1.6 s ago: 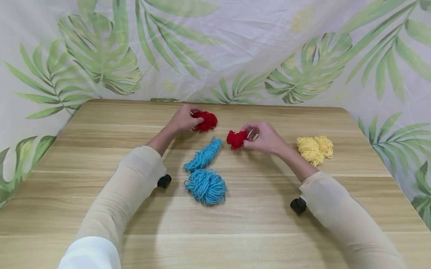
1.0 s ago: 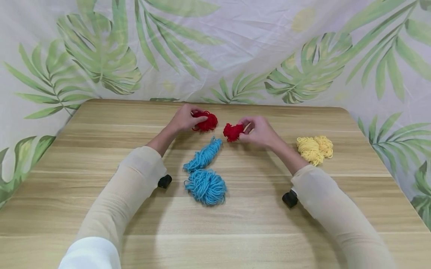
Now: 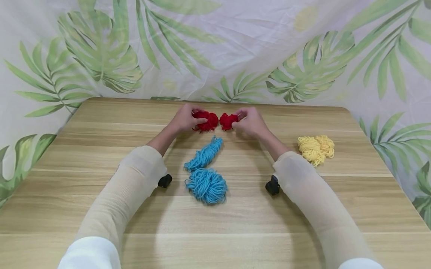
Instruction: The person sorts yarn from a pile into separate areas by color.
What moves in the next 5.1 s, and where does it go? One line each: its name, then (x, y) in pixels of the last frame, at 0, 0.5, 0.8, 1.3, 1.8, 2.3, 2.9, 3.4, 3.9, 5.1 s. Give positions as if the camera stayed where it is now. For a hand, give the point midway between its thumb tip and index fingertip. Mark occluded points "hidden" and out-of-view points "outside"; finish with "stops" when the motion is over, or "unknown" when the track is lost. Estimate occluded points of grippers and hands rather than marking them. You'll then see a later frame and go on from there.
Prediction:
elongated blue yarn bundle: (205, 154) (205, 154) (205, 154) (205, 154) (205, 154) (205, 154) (205, 154) (205, 154) (208, 154) (190, 146)
left hand: (198, 116) (198, 116) (198, 116) (198, 116) (197, 116) (196, 119) (203, 139) (204, 152) (205, 151) (184, 144)
right hand: (225, 120) (222, 120) (223, 119) (223, 119) (223, 120) (227, 124) (227, 134) (229, 137) (230, 139) (226, 148)

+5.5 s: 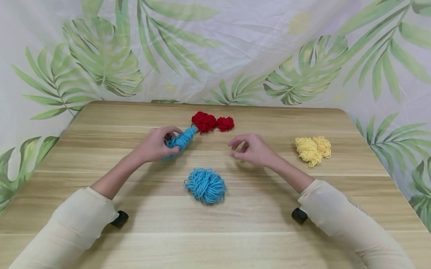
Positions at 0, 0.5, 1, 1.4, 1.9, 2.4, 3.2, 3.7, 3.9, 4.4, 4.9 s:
elongated blue yarn bundle: (180, 142) (168, 140) (159, 140) (152, 141) (145, 140) (135, 145) (127, 150) stops
left hand: (174, 141) (164, 139) (155, 139) (149, 139) (142, 138) (133, 142) (126, 145) (124, 142) (123, 146) stops
right hand: (222, 151) (221, 151) (218, 154) (217, 155) (216, 155) (215, 156) (212, 158) (208, 162) (205, 168) (201, 179) (201, 181)

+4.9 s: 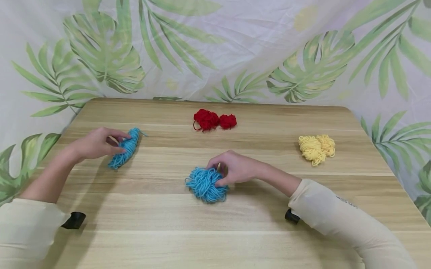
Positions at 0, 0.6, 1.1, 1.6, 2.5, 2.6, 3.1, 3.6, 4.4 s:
round blue yarn bundle: (207, 185) (207, 185) (204, 179) (201, 168) (197, 161) (194, 160) (188, 159) (183, 155) (176, 153)
right hand: (203, 180) (205, 180) (203, 174) (201, 165) (196, 156) (194, 156) (186, 154) (182, 151) (175, 149)

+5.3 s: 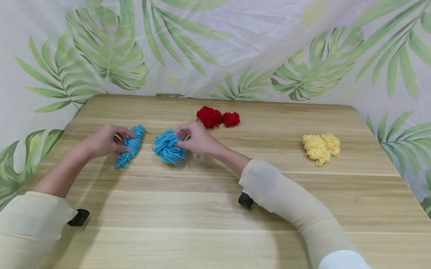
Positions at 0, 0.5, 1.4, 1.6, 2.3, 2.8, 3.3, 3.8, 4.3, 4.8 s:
round blue yarn bundle: (170, 147) (162, 145) (155, 143) (153, 143) (149, 143) (149, 143) (153, 144) stops
right hand: (169, 142) (161, 140) (153, 137) (151, 136) (146, 138) (147, 140) (152, 140) (160, 141) (172, 142) (188, 142)

